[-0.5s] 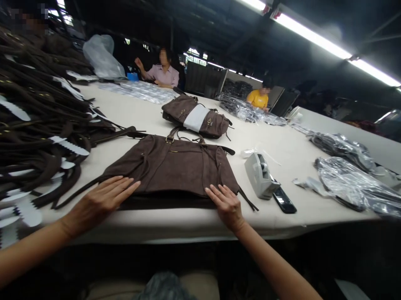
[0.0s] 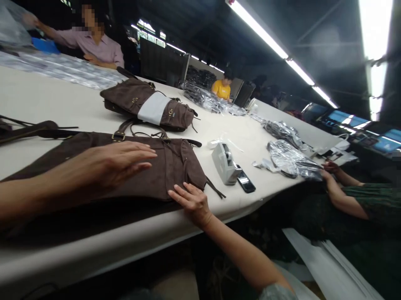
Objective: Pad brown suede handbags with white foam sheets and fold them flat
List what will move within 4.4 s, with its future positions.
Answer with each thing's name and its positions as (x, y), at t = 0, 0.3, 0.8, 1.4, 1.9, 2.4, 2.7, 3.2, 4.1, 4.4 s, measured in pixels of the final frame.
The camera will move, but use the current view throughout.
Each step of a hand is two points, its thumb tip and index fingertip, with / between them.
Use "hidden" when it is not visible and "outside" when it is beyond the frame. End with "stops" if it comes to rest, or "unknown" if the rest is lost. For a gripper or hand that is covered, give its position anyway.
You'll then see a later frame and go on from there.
brown suede handbag: (116, 185) (131, 172) (127, 168) (122, 173) (130, 183) (143, 179) (143, 181) (131, 182) (144, 180) (176, 166)
right hand: (183, 197)/(169, 193) (184, 201)/(173, 193) (209, 186)/(195, 184) (178, 174)/(183, 169) (186, 186)/(181, 181) (189, 183)/(186, 172) (176, 174)/(173, 168) (181, 158)/(187, 154) (173, 177)/(176, 182) (177, 170)/(184, 166)

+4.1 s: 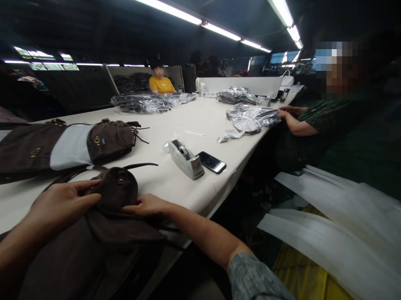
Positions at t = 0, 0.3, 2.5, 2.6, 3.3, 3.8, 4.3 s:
brown suede handbag: (72, 250) (120, 201) (138, 202) (135, 205) (129, 229) (60, 249) (58, 248)
right hand: (122, 215)/(131, 217) (123, 205)/(133, 193) (169, 234)/(171, 222) (170, 232)/(174, 228) (141, 256)/(149, 238) (146, 216)/(150, 207) (152, 191)/(146, 189)

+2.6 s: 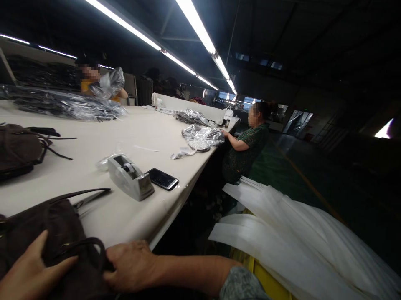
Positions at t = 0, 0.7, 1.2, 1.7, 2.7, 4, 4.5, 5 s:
brown suede handbag: (31, 254) (11, 297) outside outside hidden hidden outside hidden
right hand: (96, 278)/(104, 270) outside/(55, 299) (52, 267)/(61, 252) (71, 225)/(59, 225) (10, 215)/(14, 219) (78, 268)/(57, 291) (86, 263)/(58, 272) outside

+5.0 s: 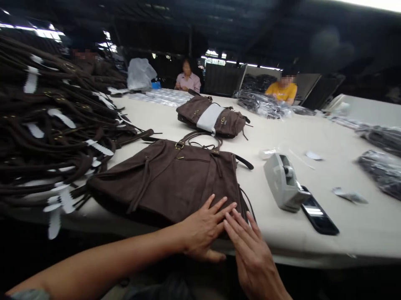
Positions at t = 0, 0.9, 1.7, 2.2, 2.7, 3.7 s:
brown suede handbag: (172, 185) (173, 193) (164, 190) (143, 182) (149, 189) (135, 197)
left hand: (224, 261)/(241, 217) (166, 191)/(170, 174) (156, 197)/(164, 188) (118, 181)/(89, 164) (111, 187)/(107, 197) (93, 204)/(108, 204)
right hand: (243, 241)/(230, 216) (226, 216)/(222, 197) (148, 166)/(139, 162) (139, 157)/(147, 163) (143, 163)/(136, 164) unknown

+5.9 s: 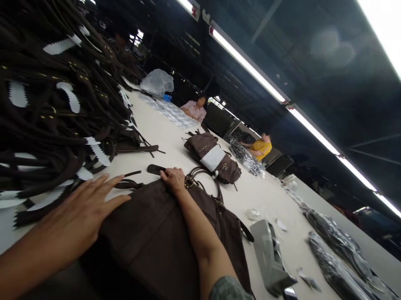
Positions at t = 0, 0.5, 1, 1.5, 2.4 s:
brown suede handbag: (170, 238) (167, 236) (164, 230) (166, 238) (167, 235)
left hand: (103, 210)/(133, 198) (149, 214)/(156, 201) (137, 216)/(154, 207) (139, 216)/(156, 209) (149, 210)/(158, 199)
right hand: (161, 173)/(165, 177) (162, 174)/(165, 174) (166, 184)/(172, 182) (163, 188)/(170, 178) (178, 163)/(176, 162)

